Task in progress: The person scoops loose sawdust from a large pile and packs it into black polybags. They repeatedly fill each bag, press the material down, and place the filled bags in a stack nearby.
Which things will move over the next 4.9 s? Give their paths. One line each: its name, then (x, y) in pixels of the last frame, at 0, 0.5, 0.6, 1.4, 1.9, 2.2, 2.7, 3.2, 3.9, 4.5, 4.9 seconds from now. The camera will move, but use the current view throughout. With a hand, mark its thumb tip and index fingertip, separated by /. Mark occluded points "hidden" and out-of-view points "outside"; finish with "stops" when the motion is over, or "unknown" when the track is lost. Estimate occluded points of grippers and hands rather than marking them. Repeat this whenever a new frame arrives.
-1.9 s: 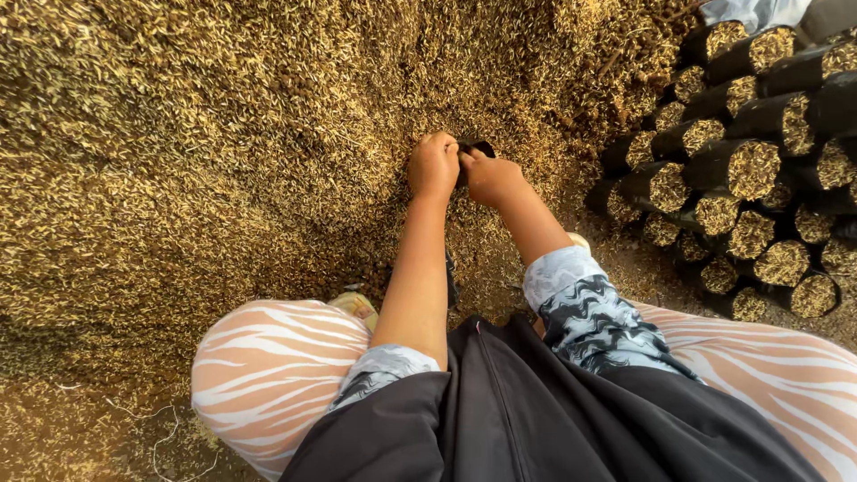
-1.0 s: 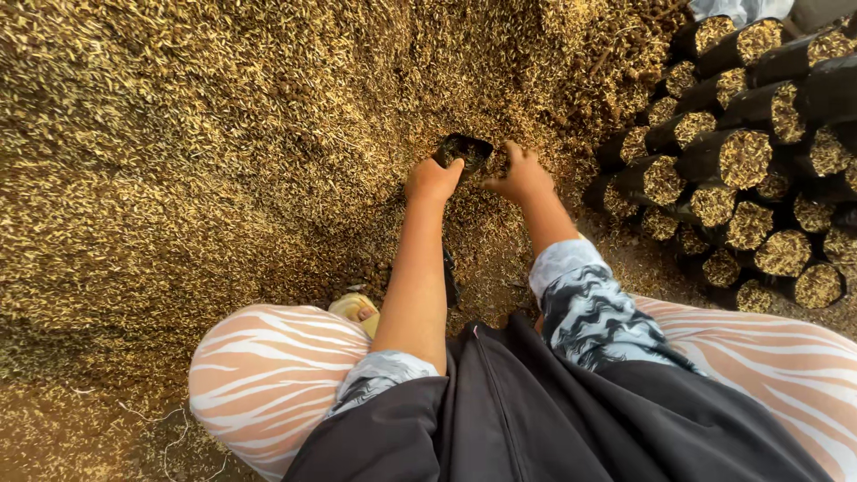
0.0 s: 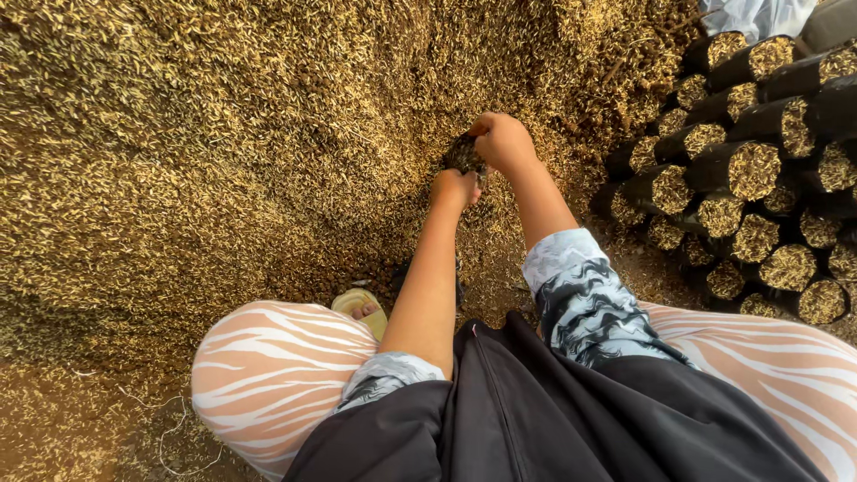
left hand: (473, 174)/(474, 191) (454, 168)/(450, 179) (455, 166)/(449, 179) (469, 175)/(457, 190) (468, 172)/(460, 189) (467, 173)/(460, 185) (472, 170)/(468, 193) (473, 166)/(469, 192) (462, 161)/(452, 172) stops
right hand: (483, 145)/(472, 132) (492, 152)/(505, 148) (512, 102)/(524, 94) (506, 114)/(508, 98) (497, 158)/(475, 141) (490, 183)/(472, 154) (498, 176)/(476, 161) (498, 151)/(483, 146) (512, 137)/(510, 123) (497, 158)/(476, 141) (487, 193)/(469, 155)

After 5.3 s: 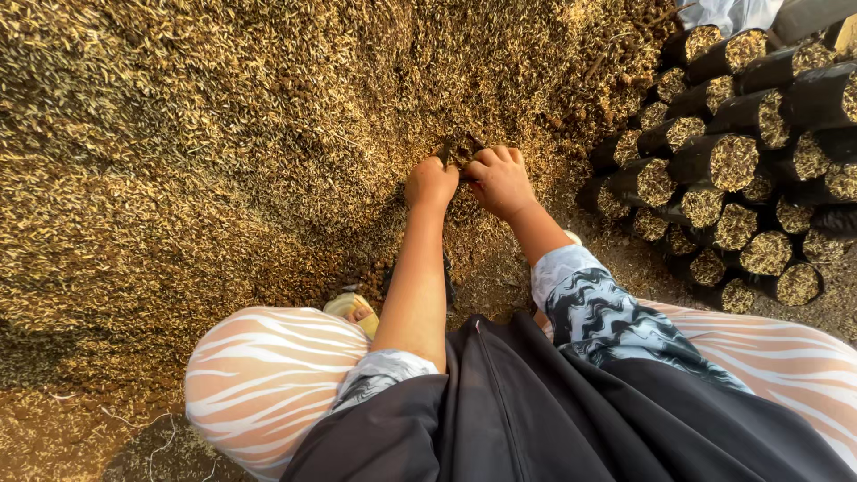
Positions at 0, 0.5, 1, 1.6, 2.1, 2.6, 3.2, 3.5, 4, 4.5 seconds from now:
left hand: (452, 169)/(447, 182) (451, 170)/(445, 187) (454, 172)/(449, 189) (453, 171)/(448, 182) (457, 174)/(449, 185) (456, 175)/(447, 188) (450, 176)/(444, 188) (451, 175)/(447, 185) (458, 150)/(450, 142) (455, 148)/(440, 157)
right hand: (472, 182)/(467, 171) (491, 181)/(497, 141) (490, 147)/(491, 136) (456, 165)/(450, 149) (419, 116)/(410, 75) (452, 120)/(446, 105) (479, 186)/(462, 149) (477, 194)/(458, 155) (469, 144)/(473, 136) (477, 149)/(489, 145)

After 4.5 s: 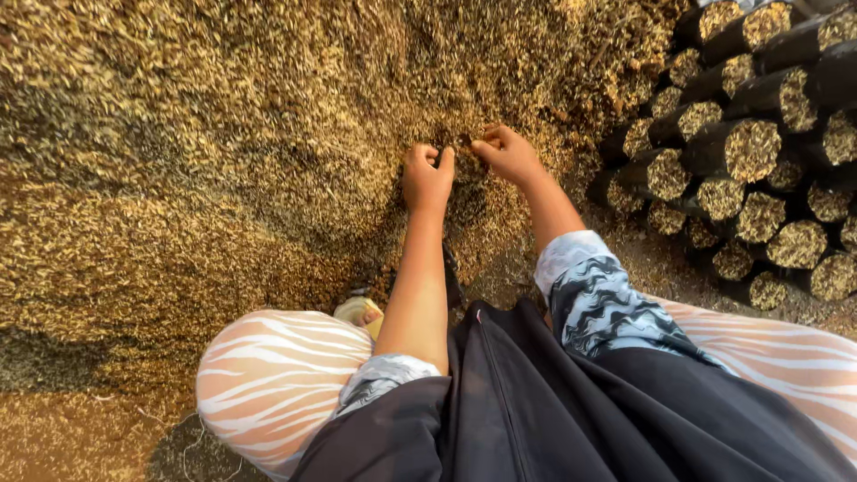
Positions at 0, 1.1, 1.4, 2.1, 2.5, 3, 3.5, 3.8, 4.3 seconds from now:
left hand: (448, 149)/(435, 159) (459, 159)/(442, 179) (451, 156)/(442, 185) (444, 173)/(439, 183) (440, 175)/(439, 185) (447, 170)/(437, 179) (446, 142)/(444, 143) (445, 154)/(432, 169) (449, 170)/(441, 183)
right hand: (472, 148)/(485, 142) (470, 152)/(485, 150) (486, 159)/(495, 151) (472, 150)/(470, 138) (463, 188)/(451, 152) (466, 181)/(456, 154) (456, 138)/(457, 132) (476, 163)/(471, 140) (459, 184)/(464, 146)

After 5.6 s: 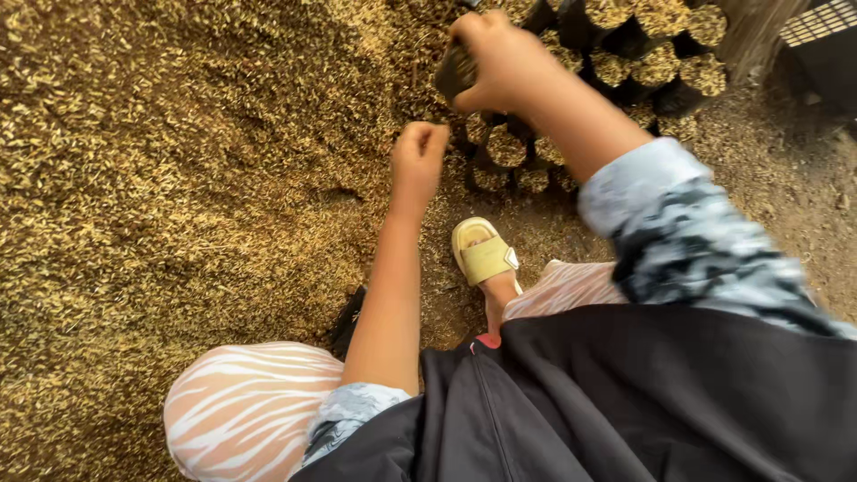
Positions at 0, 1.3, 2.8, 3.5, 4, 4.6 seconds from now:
black polybag with sawdust: (462, 70) (595, 110) (565, 122) stops
empty black polybag: hidden hidden (341, 307) (298, 289) (286, 269) (322, 234)
bundle of flat black polybags: (351, 324) (351, 324) (351, 324) (351, 324) (346, 340) (401, 136)
left hand: (445, 127)/(441, 135) (515, 143)/(510, 144) (276, 263)/(278, 255) (296, 291)/(291, 292) (282, 273)/(285, 282) (319, 241)/(321, 250)
right hand: (468, 106)/(462, 32) (578, 106)/(599, 68) (337, 291)/(342, 281) (319, 294)/(322, 269) (361, 327)/(341, 311) (412, 142)/(427, 133)

